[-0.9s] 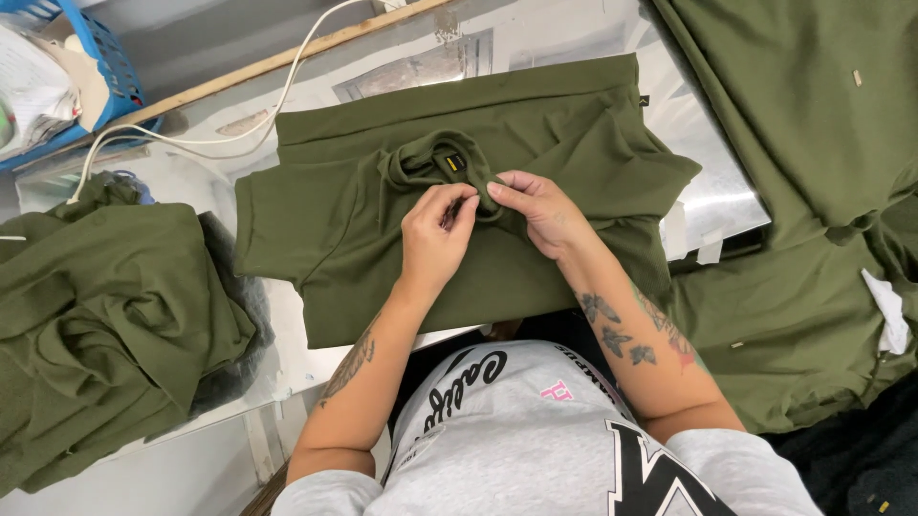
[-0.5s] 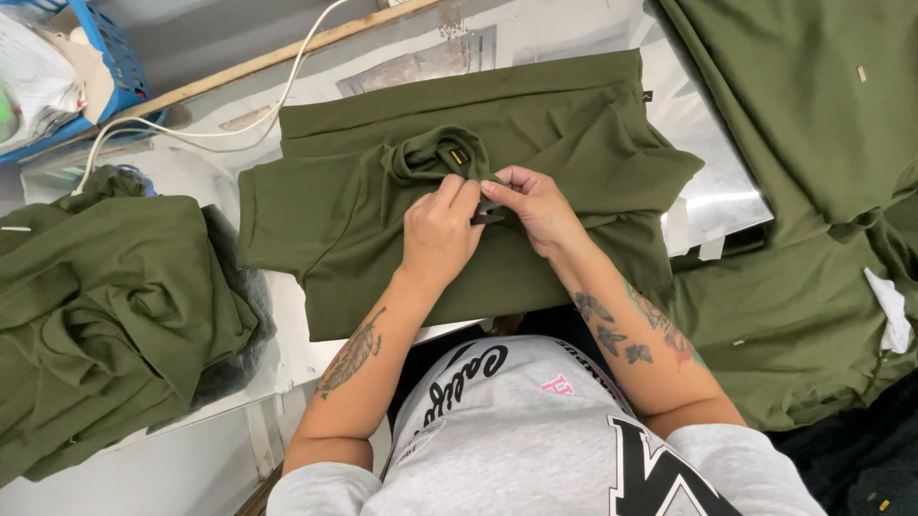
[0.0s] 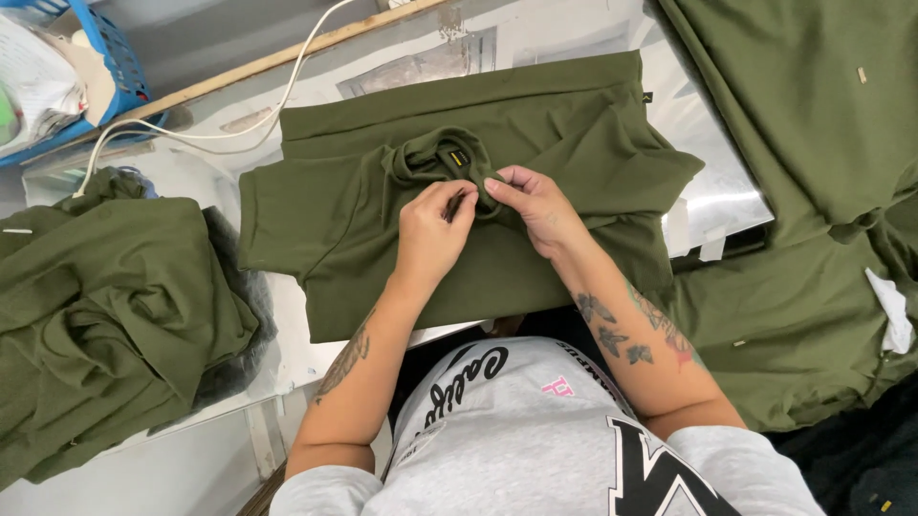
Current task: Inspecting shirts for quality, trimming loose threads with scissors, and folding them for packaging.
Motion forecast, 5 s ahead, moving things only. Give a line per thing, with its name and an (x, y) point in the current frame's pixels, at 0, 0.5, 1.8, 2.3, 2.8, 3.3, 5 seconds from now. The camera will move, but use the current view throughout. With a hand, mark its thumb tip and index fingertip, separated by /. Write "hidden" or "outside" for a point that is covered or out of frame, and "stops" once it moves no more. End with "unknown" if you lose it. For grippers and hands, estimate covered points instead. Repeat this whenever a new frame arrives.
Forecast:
olive green T-shirt: (468, 218) (468, 218) (472, 214) (501, 215) (506, 210) outside hidden
small dark thread snips: (452, 206) (433, 187) (455, 191) (459, 185) (333, 315) (713, 147) (679, 312)
left hand: (469, 197)/(474, 190) (471, 198)/(472, 194) (472, 191)/(469, 154) (461, 182)/(465, 135) (347, 304)/(346, 293) (723, 159)/(750, 159) (715, 350)/(751, 280)
right hand: (489, 182)/(492, 184) (489, 182)/(490, 183) (498, 178)/(494, 181) (513, 146)/(535, 101) (622, 266)/(649, 246) outside (915, 290)/(890, 225)

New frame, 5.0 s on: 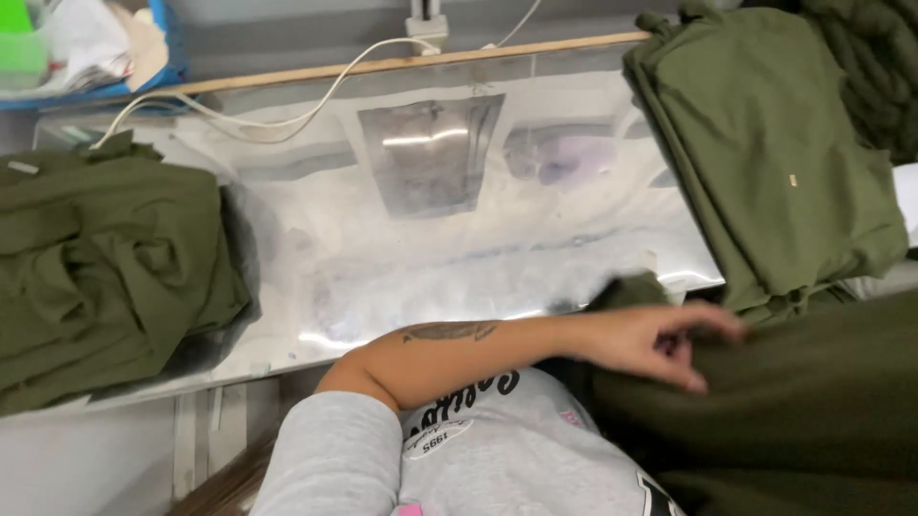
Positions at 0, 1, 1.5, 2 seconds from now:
olive green T-shirt: (796, 409) (560, 113) (488, 137) (487, 134)
small dark thread snips: (667, 344) (353, 100) (346, 168) (532, 204)
left hand: (696, 380)/(730, 321) (392, 117)/(379, 108) (367, 170)/(360, 147) (557, 217)/(557, 210)
right hand: (851, 360)/(831, 305) (677, 119)/(673, 85) (599, 235)/(620, 221) (602, 254)/(605, 242)

